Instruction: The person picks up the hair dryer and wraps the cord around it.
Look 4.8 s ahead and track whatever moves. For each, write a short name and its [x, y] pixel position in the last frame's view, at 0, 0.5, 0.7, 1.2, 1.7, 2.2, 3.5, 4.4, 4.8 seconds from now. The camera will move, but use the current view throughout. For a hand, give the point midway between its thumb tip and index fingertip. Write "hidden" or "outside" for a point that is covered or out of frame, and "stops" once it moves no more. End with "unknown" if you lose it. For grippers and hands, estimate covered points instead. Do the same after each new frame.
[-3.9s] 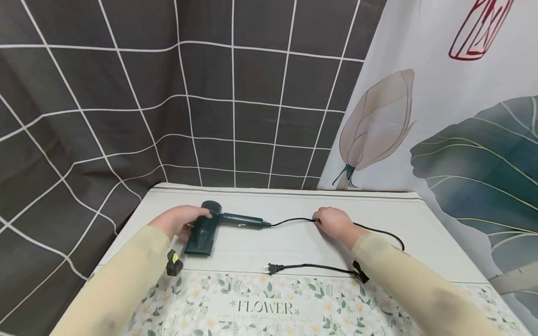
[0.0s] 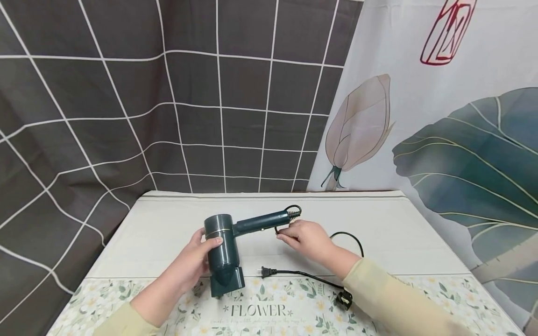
dark green hair dryer with black cord: [229, 242] [226, 242] [227, 243] [228, 249] [230, 251] [230, 253] [228, 245] [229, 248] [228, 254]
left hand: [218, 233] [215, 233] [216, 234] [219, 237] [223, 240] [225, 242] [216, 235] [218, 238] [220, 241]
right hand: [281, 239] [284, 238] [285, 236] [285, 232] [287, 230] [290, 228] [285, 243] [288, 242] [290, 241]

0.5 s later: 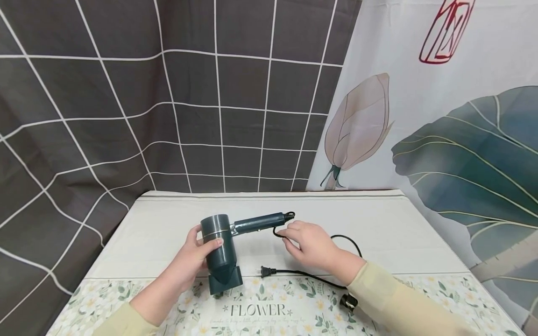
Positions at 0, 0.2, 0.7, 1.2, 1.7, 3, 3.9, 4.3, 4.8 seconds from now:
dark green hair dryer with black cord: [225, 242] [226, 243] [227, 249] [229, 251] [229, 253] [228, 244] [228, 248] [228, 254] [228, 259]
left hand: [214, 233] [215, 233] [219, 237] [222, 240] [224, 242] [215, 235] [217, 238] [219, 241] [220, 245]
right hand: [283, 238] [284, 235] [285, 232] [286, 229] [289, 228] [285, 243] [288, 242] [289, 241] [292, 231]

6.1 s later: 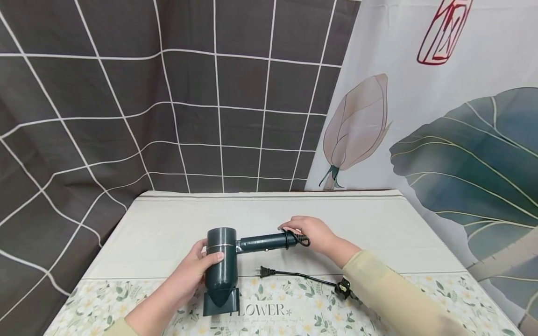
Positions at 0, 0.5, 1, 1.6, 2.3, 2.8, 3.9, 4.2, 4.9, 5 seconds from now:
dark green hair dryer with black cord: [230, 257] [229, 248] [229, 245] [226, 243] [229, 247] [227, 255] [227, 260] [229, 261] [233, 252] [233, 251]
left hand: [220, 246] [218, 240] [217, 237] [214, 235] [220, 239] [220, 243] [222, 247] [225, 247] [224, 241] [223, 240]
right hand: [286, 232] [284, 238] [284, 236] [284, 234] [288, 229] [294, 238] [292, 214] [288, 216] [291, 234] [293, 235]

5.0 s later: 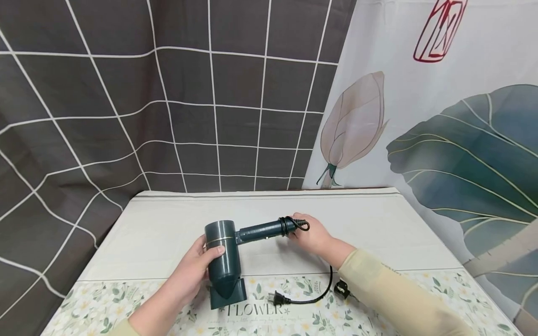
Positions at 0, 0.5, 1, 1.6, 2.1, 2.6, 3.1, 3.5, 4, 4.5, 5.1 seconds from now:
dark green hair dryer with black cord: [230, 250] [226, 244] [223, 243] [226, 248] [227, 250] [227, 257] [227, 258] [228, 263] [230, 258] [230, 255] [229, 247]
right hand: [290, 233] [279, 238] [280, 234] [283, 233] [284, 228] [285, 226] [289, 221] [291, 218] [288, 220] [287, 235] [279, 247]

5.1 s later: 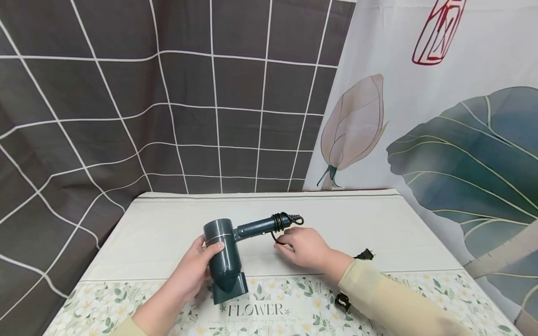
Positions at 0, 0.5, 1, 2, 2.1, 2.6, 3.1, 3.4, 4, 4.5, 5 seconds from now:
dark green hair dryer with black cord: [230, 247] [227, 246] [229, 250] [226, 261] [227, 263] [229, 265] [230, 265] [231, 263] [231, 257] [231, 252] [227, 247]
left hand: [218, 238] [216, 239] [217, 241] [221, 250] [222, 251] [224, 254] [225, 252] [225, 251] [222, 245] [219, 242] [215, 239]
right hand: [279, 247] [281, 246] [277, 238] [283, 234] [285, 232] [288, 228] [285, 227] [283, 230] [287, 237] [278, 243] [278, 240]

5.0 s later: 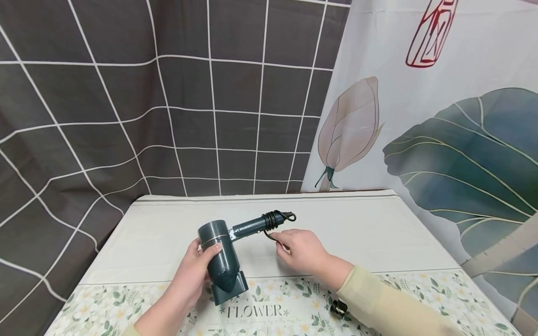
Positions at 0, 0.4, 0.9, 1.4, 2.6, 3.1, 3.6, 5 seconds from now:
dark green hair dryer with black cord: [225, 248] [225, 249] [229, 253] [229, 257] [229, 265] [234, 256] [237, 247] [242, 239]
left hand: [214, 241] [214, 242] [217, 244] [220, 247] [222, 254] [222, 247] [225, 239] [235, 233]

